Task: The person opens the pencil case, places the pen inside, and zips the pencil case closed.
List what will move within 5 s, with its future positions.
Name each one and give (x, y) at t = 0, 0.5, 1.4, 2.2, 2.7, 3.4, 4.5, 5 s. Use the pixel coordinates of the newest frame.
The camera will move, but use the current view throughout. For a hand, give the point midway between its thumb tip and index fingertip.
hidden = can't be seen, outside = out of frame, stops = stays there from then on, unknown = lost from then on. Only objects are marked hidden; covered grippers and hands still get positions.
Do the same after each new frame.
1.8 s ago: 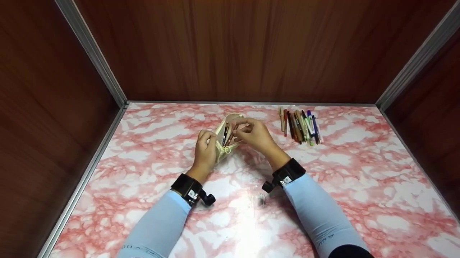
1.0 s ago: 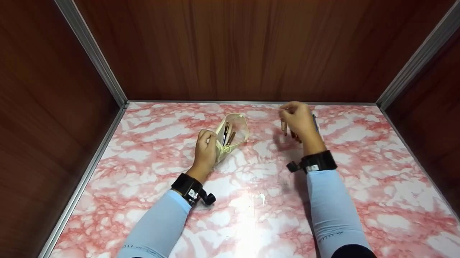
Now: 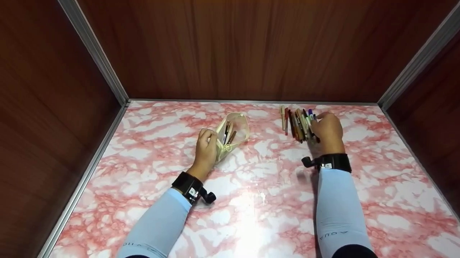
pale pink pen: hidden (319, 122) (319, 122) (302, 119) (281, 113) (243, 125) (229, 137) (229, 137)
right hand: (318, 116) (324, 121) (326, 123) (311, 107) (289, 102) (251, 116) (288, 111) (315, 115)

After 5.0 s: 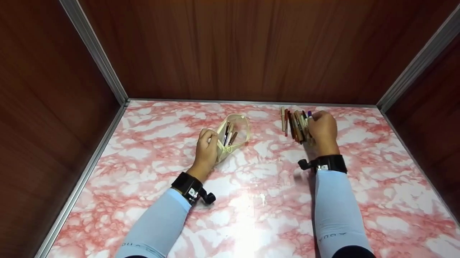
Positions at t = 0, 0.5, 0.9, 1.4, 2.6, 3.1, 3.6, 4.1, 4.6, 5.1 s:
purple pen: hidden (314, 121) (315, 122) (312, 124) (284, 112) (250, 123) (234, 138) stops
right hand: (315, 116) (319, 119) (318, 122) (315, 126) (294, 99) (262, 111) (246, 126) (272, 115) (298, 111) (315, 117)

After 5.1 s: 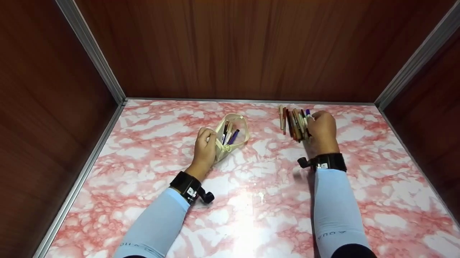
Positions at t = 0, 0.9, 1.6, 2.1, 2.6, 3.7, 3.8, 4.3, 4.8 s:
white marker with blue cap: (308, 114) (310, 120) (309, 122) (315, 119) (299, 108) (246, 123) (241, 128) (230, 138) (230, 138)
right hand: (314, 116) (313, 127) (313, 130) (314, 119) (309, 98) (256, 114) (251, 117) (242, 126) (270, 113)

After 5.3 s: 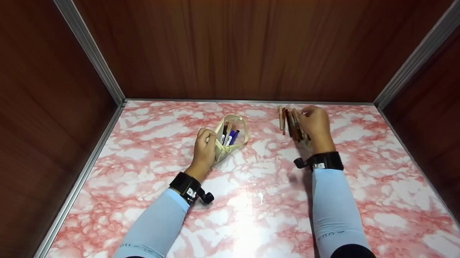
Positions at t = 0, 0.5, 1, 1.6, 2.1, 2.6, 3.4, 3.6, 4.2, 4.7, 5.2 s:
black pen with white label: (306, 125) (306, 125) (306, 125) (309, 120) (299, 112) (273, 114) (232, 133) (229, 136) (227, 140) stops
right hand: (303, 111) (313, 118) (311, 122) (315, 116) (306, 102) (281, 101) (239, 125) (238, 127) (267, 116) (301, 112) (311, 119)

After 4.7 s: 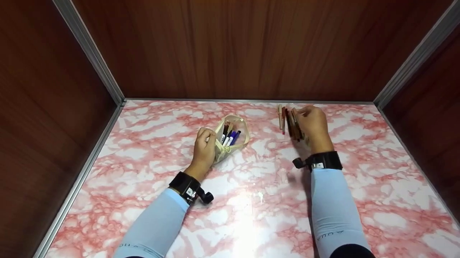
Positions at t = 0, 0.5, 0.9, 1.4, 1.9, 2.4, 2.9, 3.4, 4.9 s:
white pen with green cap: (307, 127) (306, 124) (306, 122) (304, 123) (307, 126) (305, 118) (283, 108) (249, 121) (228, 137)
right hand: (301, 112) (311, 118) (306, 125) (305, 125) (310, 120) (315, 102) (294, 96) (263, 108) (291, 111)

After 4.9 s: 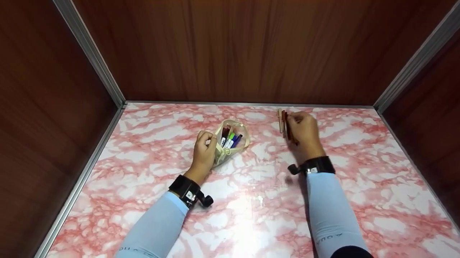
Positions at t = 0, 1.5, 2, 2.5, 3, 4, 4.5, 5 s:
tan pen: hidden (302, 124) (303, 120) (304, 111) (280, 110) (231, 135) (227, 137) (227, 137)
right hand: (291, 115) (306, 126) (310, 119) (311, 105) (288, 102) (238, 130) (248, 127) (277, 112)

